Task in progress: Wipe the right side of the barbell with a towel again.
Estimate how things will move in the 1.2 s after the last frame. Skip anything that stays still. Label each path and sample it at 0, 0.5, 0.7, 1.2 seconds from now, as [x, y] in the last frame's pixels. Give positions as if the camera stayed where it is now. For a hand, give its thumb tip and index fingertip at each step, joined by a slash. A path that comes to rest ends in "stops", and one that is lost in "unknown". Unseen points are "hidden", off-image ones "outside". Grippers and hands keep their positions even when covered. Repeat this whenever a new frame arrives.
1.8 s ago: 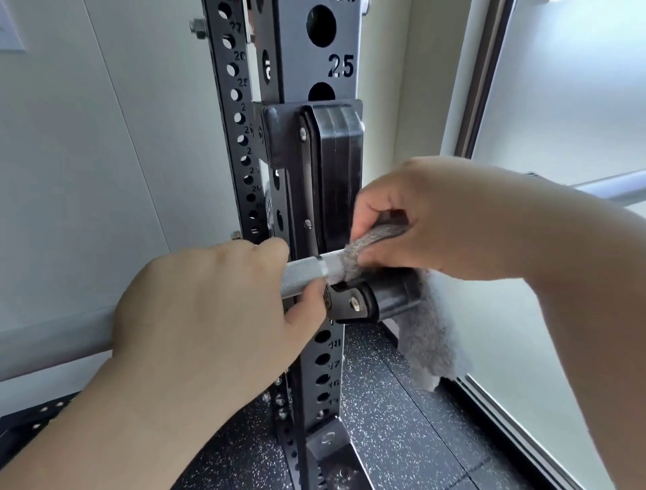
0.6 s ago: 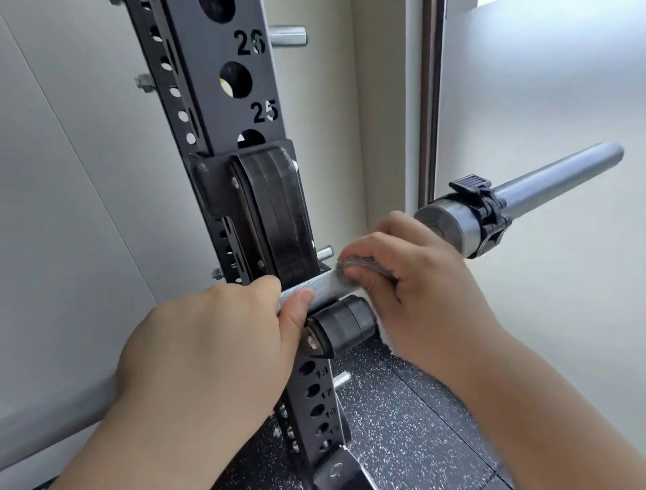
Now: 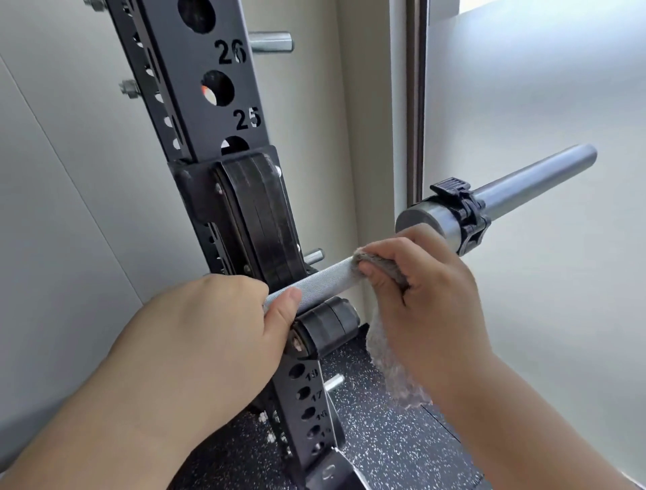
grey towel: [386, 343] [362, 355] [367, 296] [384, 334]
left hand: [290, 289]/[242, 320] [294, 274]/[245, 333] stops
right hand: [372, 257]/[366, 253] [364, 271]/[362, 264] [352, 277]/[352, 269] [380, 250]/[378, 247]

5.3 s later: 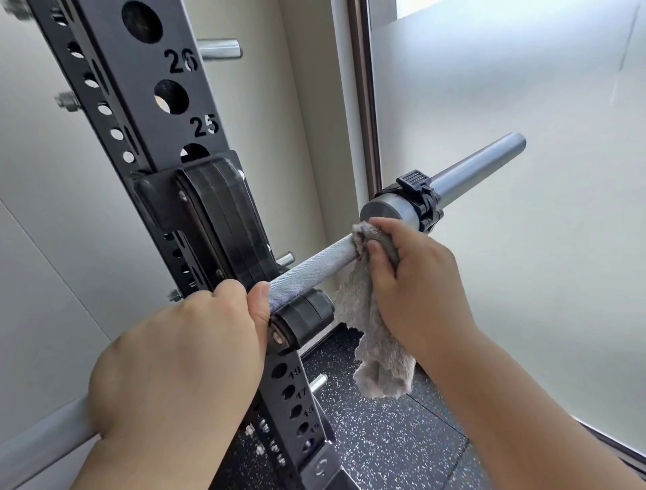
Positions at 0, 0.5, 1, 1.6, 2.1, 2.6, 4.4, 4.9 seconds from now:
grey towel: [367, 313] [355, 274] [364, 321] [355, 317] [338, 353] [368, 274] [372, 310] [362, 282]
right hand: [374, 241]/[371, 220] [353, 265]/[352, 239] [377, 250]/[376, 235] [370, 250]/[368, 243] [354, 257]/[347, 250] [353, 260]/[348, 255] [386, 230]/[384, 231] [354, 262]/[348, 262]

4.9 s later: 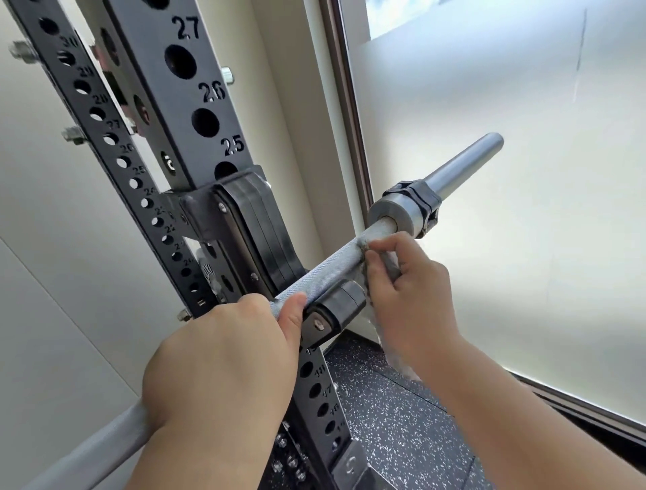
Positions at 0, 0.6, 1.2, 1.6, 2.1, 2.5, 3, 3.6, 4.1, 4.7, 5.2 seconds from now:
grey towel: [382, 273] [385, 317] [374, 328] [394, 321] [363, 317] [388, 334] [384, 334] [371, 310] [376, 337] [392, 320] [358, 301]
right hand: [371, 256]/[368, 256] [387, 232]/[388, 238] [375, 252]/[379, 255] [395, 233]/[395, 235] [365, 263]/[365, 263] [377, 255]/[374, 254] [357, 248]/[346, 246] [359, 260]/[350, 250] [368, 265]/[357, 254] [385, 235]/[382, 234] [365, 263]/[363, 257]

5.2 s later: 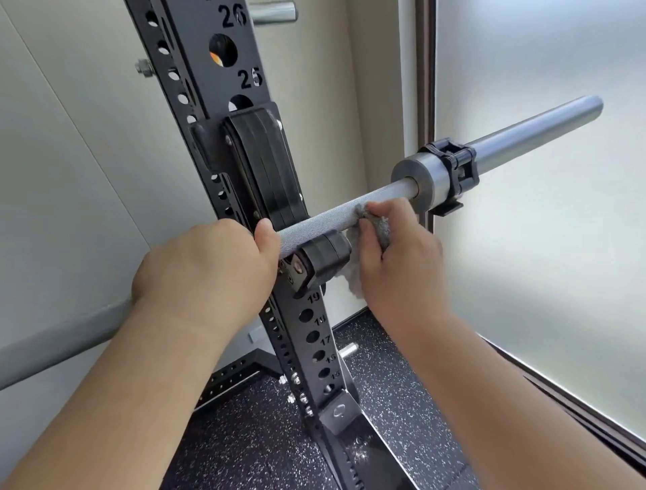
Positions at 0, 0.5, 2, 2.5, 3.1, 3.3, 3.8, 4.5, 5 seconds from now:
grey towel: [355, 258] [395, 280] [363, 249] [404, 250] [356, 293] [363, 293] [383, 273] [421, 255] [407, 255]
silver barbell with black collar clamp: [303, 232] [304, 232] [304, 232] [291, 238] [255, 255] [258, 253] [284, 240] [315, 226] [316, 225]
left hand: [260, 212]/[240, 263] [268, 223]/[238, 279] [266, 218]/[239, 264] [261, 255]/[234, 265] [135, 294]/[99, 336] [137, 293]/[97, 337] [250, 231]/[227, 250] [295, 223]/[288, 227] [296, 228]/[294, 227]
right hand: [369, 221]/[370, 215] [411, 190]/[413, 192] [374, 220]/[381, 222] [419, 191]/[425, 191] [373, 199]/[370, 189] [335, 210]/[326, 211] [385, 171]/[396, 178] [404, 170]/[404, 177] [414, 192]/[408, 187]

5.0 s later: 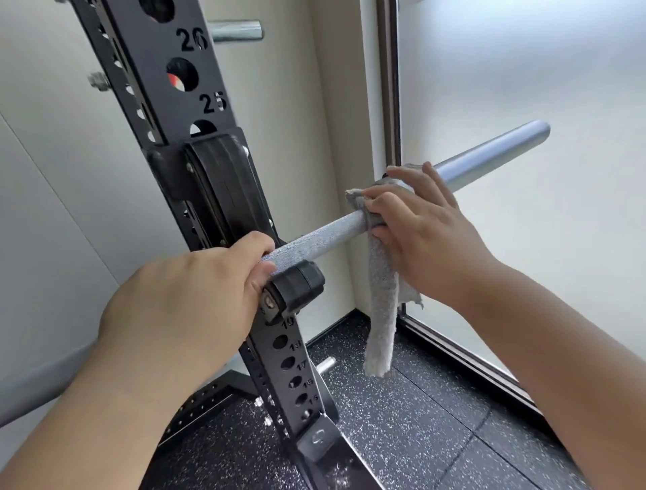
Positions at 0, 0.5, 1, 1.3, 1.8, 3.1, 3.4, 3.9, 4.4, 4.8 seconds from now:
grey towel: [382, 278] [400, 298] [350, 283] [375, 289] [347, 249] [328, 255] [330, 264] [346, 301] [331, 270] [339, 294]
left hand: [267, 260]/[264, 257] [260, 258]/[246, 268] [271, 248]/[259, 249] [264, 259]/[283, 236] [253, 270]/[272, 254] [269, 269]/[290, 220] [277, 269]/[286, 221] [251, 283]/[281, 245] [258, 270]/[274, 252] [259, 263]/[292, 255]
right hand: [386, 215]/[379, 209] [403, 215]/[435, 201] [364, 249]/[373, 233] [391, 223]/[393, 211] [360, 240]/[359, 226] [342, 250]/[336, 228] [344, 256]/[343, 232] [375, 242]/[375, 221] [343, 258]/[343, 232] [356, 249]/[355, 222]

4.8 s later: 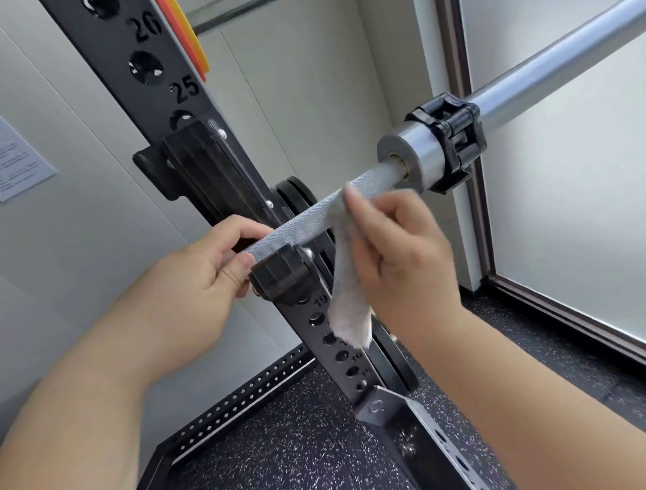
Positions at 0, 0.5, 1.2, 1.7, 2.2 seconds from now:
grey towel: [347, 273] [352, 305] [347, 308] [327, 283] [380, 244]
left hand: [249, 250]/[281, 237] [247, 267]/[267, 227] [245, 253]/[281, 228] [240, 252]/[267, 217] [244, 282]/[242, 220]
right hand: [362, 220]/[357, 188] [367, 229]/[365, 196] [354, 215]/[350, 188] [335, 226]/[329, 207] [393, 184]/[396, 157]

